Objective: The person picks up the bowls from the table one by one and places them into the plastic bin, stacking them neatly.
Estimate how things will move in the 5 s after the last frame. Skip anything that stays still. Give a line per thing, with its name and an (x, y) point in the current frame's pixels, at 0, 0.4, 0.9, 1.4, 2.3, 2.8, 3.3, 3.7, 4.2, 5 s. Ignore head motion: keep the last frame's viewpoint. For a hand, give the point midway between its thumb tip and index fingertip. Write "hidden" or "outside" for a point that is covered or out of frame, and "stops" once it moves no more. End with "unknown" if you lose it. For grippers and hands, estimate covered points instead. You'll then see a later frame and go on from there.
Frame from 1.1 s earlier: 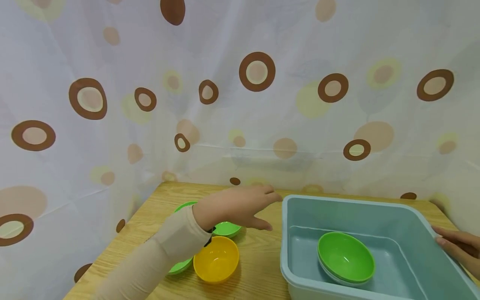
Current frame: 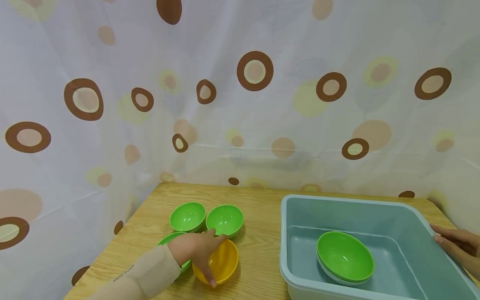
yellow plastic bowl: (216, 261) (217, 261) (216, 262) (216, 262) (232, 238) (250, 205) (307, 202) (322, 206) (336, 213) (343, 234)
light blue plastic bin: (371, 252) (370, 252) (359, 252) stops
left hand: (228, 255) (229, 256) (231, 256) (231, 256) (243, 235) (260, 205) (312, 199) (329, 203) (344, 212) (351, 232)
right hand: (433, 226) (433, 225) (417, 223) (420, 223) (420, 224) (414, 222) (416, 224) (417, 225) (411, 223) (411, 223)

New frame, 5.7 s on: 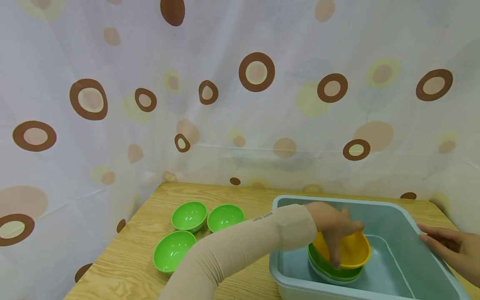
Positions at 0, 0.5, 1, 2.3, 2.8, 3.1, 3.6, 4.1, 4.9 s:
yellow plastic bowl: (343, 247) (340, 252) stops
left hand: (354, 244) (351, 248) (349, 252) (349, 252) (343, 246) (342, 242) (332, 231) (300, 204) (257, 199)

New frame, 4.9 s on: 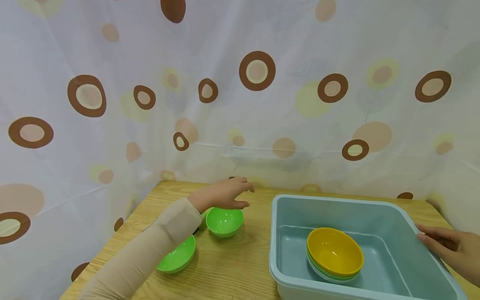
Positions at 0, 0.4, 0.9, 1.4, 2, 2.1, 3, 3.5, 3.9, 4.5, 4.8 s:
green plastic bowl: (225, 221) (225, 221) (225, 221) (224, 220) (225, 220) (225, 220) (229, 222) (234, 213) (241, 209) (248, 209) (257, 203)
left hand: (257, 198) (245, 204) (239, 213) (239, 215) (239, 216) (239, 216) (241, 215) (243, 207) (248, 202) (262, 199) (271, 196)

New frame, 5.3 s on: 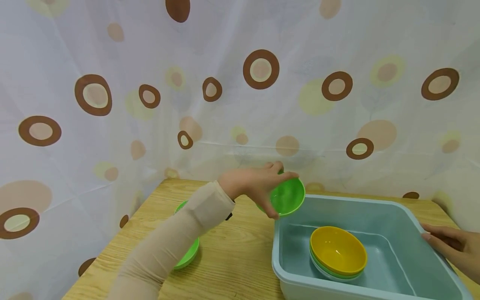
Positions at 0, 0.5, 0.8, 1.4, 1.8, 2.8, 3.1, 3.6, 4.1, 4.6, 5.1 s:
green plastic bowl: (282, 195) (300, 204) (310, 209) (329, 220) (335, 231) (341, 247) stops
left hand: (292, 195) (309, 204) (320, 209) (338, 222) (347, 231) (356, 246) (355, 247) (354, 247) (359, 242) (355, 234) (341, 242)
right hand: (414, 223) (419, 223) (417, 223) (417, 223) (415, 222) (423, 225) stops

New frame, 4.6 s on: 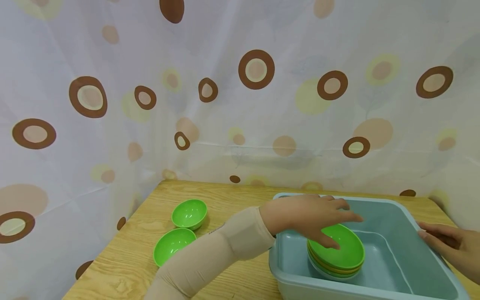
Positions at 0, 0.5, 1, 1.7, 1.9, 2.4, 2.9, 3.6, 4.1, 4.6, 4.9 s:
green plastic bowl: (173, 247) (173, 247) (173, 247) (173, 247) (173, 247) (179, 249) (181, 249) (181, 249) (182, 249) (186, 249) (199, 243)
left hand: (351, 233) (336, 242) (288, 245) (199, 242) (195, 245) (195, 245) (197, 246) (197, 247) (197, 247) (198, 247) (209, 243)

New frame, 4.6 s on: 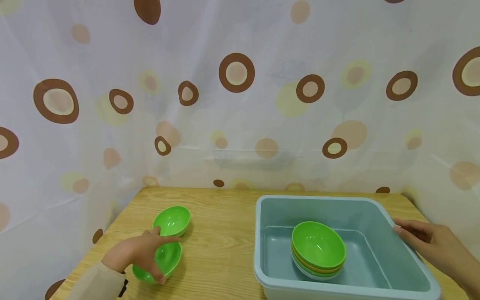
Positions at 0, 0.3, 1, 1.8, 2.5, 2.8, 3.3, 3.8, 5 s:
green plastic bowl: (158, 261) (168, 254) (207, 224) (274, 205) (312, 207) (318, 213) (322, 226) (320, 240) (320, 243)
left hand: (180, 255) (191, 250) (227, 224) (289, 209) (328, 215) (334, 220) (336, 232) (335, 244) (333, 241)

